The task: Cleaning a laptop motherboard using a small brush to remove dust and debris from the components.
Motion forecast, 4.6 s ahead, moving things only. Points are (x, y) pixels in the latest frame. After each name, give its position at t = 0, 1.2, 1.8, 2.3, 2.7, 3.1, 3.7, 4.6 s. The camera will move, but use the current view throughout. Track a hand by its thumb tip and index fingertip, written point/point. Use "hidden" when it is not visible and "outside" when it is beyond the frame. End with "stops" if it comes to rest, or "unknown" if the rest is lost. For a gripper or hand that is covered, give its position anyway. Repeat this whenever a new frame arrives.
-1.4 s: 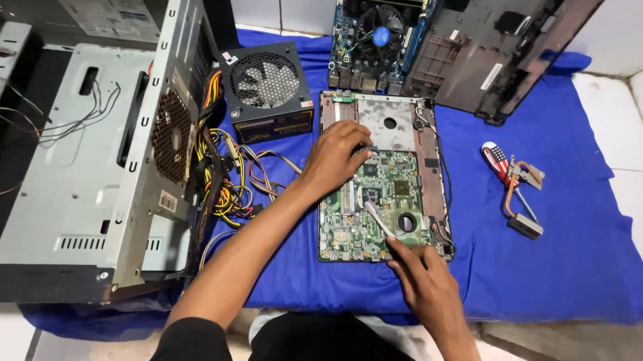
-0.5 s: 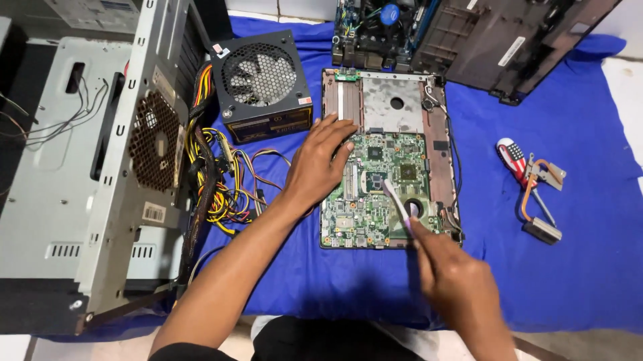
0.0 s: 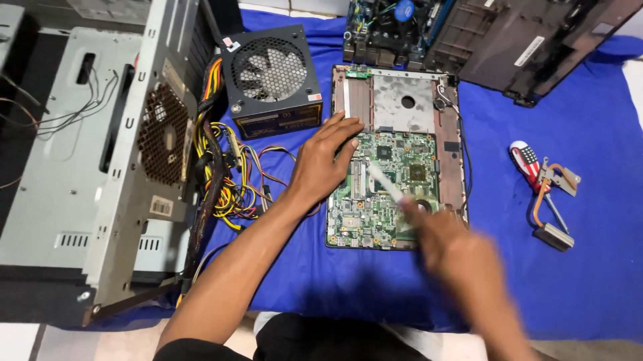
white and pink toothbrush: (394, 192) (477, 146) (475, 156) (445, 159) (427, 160) (400, 165) (408, 173) (399, 205)
right hand: (421, 221)/(402, 194) (489, 138)/(503, 140) (483, 146)/(497, 149) (453, 151)/(466, 150) (433, 155)/(448, 154) (423, 166)/(427, 162) (429, 172)/(430, 167) (413, 198)/(419, 194)

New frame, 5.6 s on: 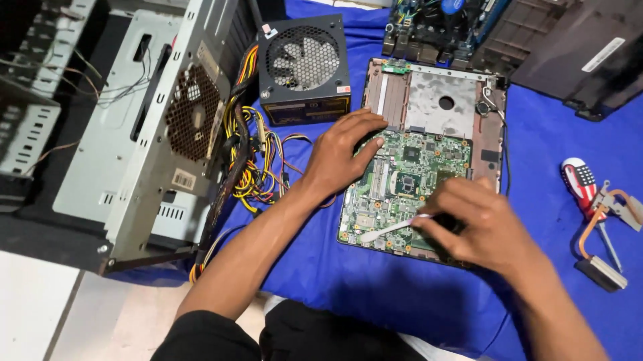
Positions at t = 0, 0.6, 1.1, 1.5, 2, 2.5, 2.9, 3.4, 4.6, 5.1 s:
white and pink toothbrush: (398, 226) (394, 237) (409, 231) (424, 228) (422, 228) (433, 165) (406, 175) (411, 145) (411, 140) (413, 138)
left hand: (377, 143)/(383, 126) (381, 140)/(387, 125) (382, 142)/(389, 127) (384, 139)/(391, 124) (384, 142)/(391, 127) (367, 135)/(380, 126) stops
right hand: (413, 222)/(426, 218) (410, 228)/(419, 224) (424, 225)/(434, 220) (437, 223)/(447, 216) (423, 221)/(444, 213) (462, 177)/(459, 167) (425, 204)/(421, 198) (449, 163)/(427, 157) (445, 154)/(429, 152) (447, 154)/(432, 151)

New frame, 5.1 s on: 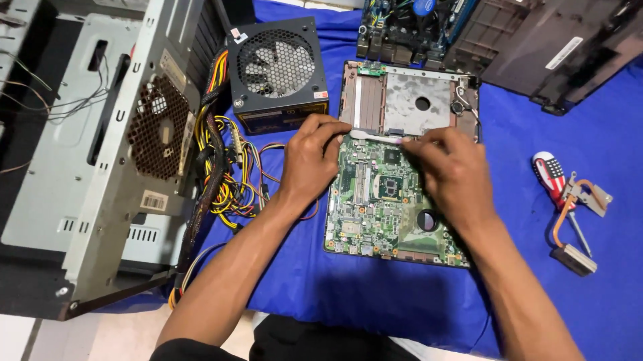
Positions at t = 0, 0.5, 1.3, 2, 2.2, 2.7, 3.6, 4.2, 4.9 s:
white and pink toothbrush: (388, 139) (398, 141) (384, 145) (368, 157) (369, 167) (378, 193) (421, 157) (418, 161) (420, 143)
left hand: (337, 140)/(350, 131) (339, 141)/(350, 131) (326, 138)/(344, 124) (317, 138)/(341, 118) (318, 139)/(340, 119) (333, 137)/(346, 123) (347, 144)/(352, 131) stops
right hand: (421, 154)/(407, 151) (434, 152)/(420, 152) (422, 161)/(403, 150) (408, 168)/(386, 158) (410, 175)/(386, 168) (418, 189)/(402, 192) (460, 166)/(442, 162) (452, 170)/(440, 165) (459, 156)/(439, 146)

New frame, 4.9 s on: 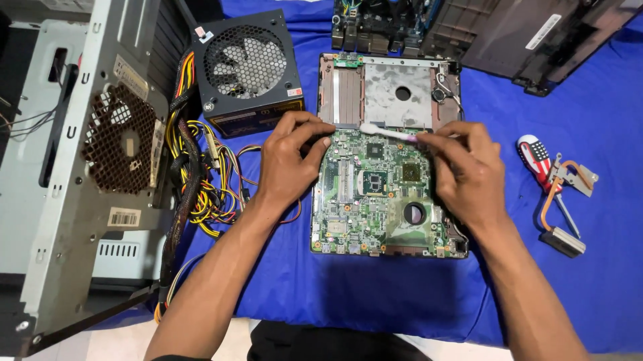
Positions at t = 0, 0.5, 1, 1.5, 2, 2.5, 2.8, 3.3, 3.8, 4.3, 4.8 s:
white and pink toothbrush: (399, 135) (399, 148) (397, 152) (400, 154) (410, 148) (404, 146) (399, 153) (395, 154) (396, 155) (348, 145) (345, 148)
left hand: (325, 142)/(332, 131) (325, 142)/(332, 131) (326, 142)/(333, 132) (329, 143)/(334, 132) (328, 142)/(335, 131) (327, 142)/(334, 131) (327, 142)/(334, 131) (327, 142)/(334, 133) (329, 143)/(336, 134) (361, 172)/(359, 171) (316, 155)/(319, 149)
right hand: (440, 147)/(418, 138) (439, 157)/(421, 148) (438, 158)/(417, 152) (434, 158)/(422, 154) (445, 154)/(430, 150) (440, 156)/(424, 152) (434, 160)/(419, 155) (429, 162)/(415, 157) (430, 163)/(418, 158) (377, 196)/(375, 195) (443, 147)/(447, 133)

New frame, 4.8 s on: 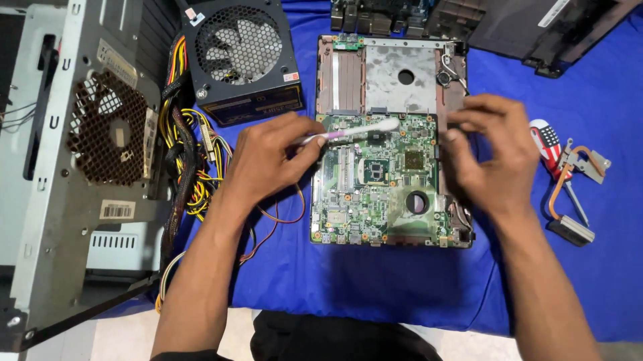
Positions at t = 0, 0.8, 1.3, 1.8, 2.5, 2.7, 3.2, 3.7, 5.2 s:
white and pink toothbrush: (347, 132) (312, 142) (309, 153) (313, 163) (321, 161) (301, 202) (326, 183) (322, 187) (339, 231)
left hand: (317, 140)/(319, 133) (296, 158)/(285, 156) (297, 168)/(278, 170) (304, 182)/(285, 186) (317, 179)/(295, 188) (291, 220)/(275, 234) (325, 201)/(304, 214) (321, 206)/(298, 219) (330, 240)/(309, 246)
right hand: (450, 130)/(456, 116) (443, 129)/(436, 119) (443, 128)/(437, 119) (446, 127)/(437, 119) (445, 127)/(438, 120) (448, 132)/(441, 119) (443, 130)/(437, 123) (441, 129)/(437, 121) (442, 131)/(439, 117)

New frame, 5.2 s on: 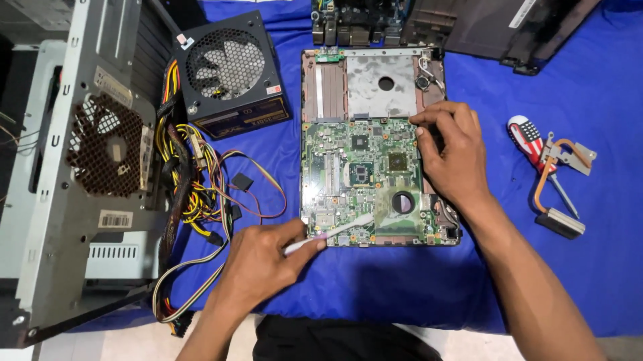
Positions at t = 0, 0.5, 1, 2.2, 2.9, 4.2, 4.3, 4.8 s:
white and pink toothbrush: (328, 234) (328, 227) (329, 225) (299, 252) (278, 263) (271, 252) (270, 238) (271, 236)
left hand: (318, 243)/(300, 250) (318, 236)/(298, 238) (317, 236)/(295, 239) (292, 267)/(267, 275) (273, 278)/(250, 281) (265, 265)/(247, 281) (259, 253)/(235, 277) (265, 250)/(242, 277)

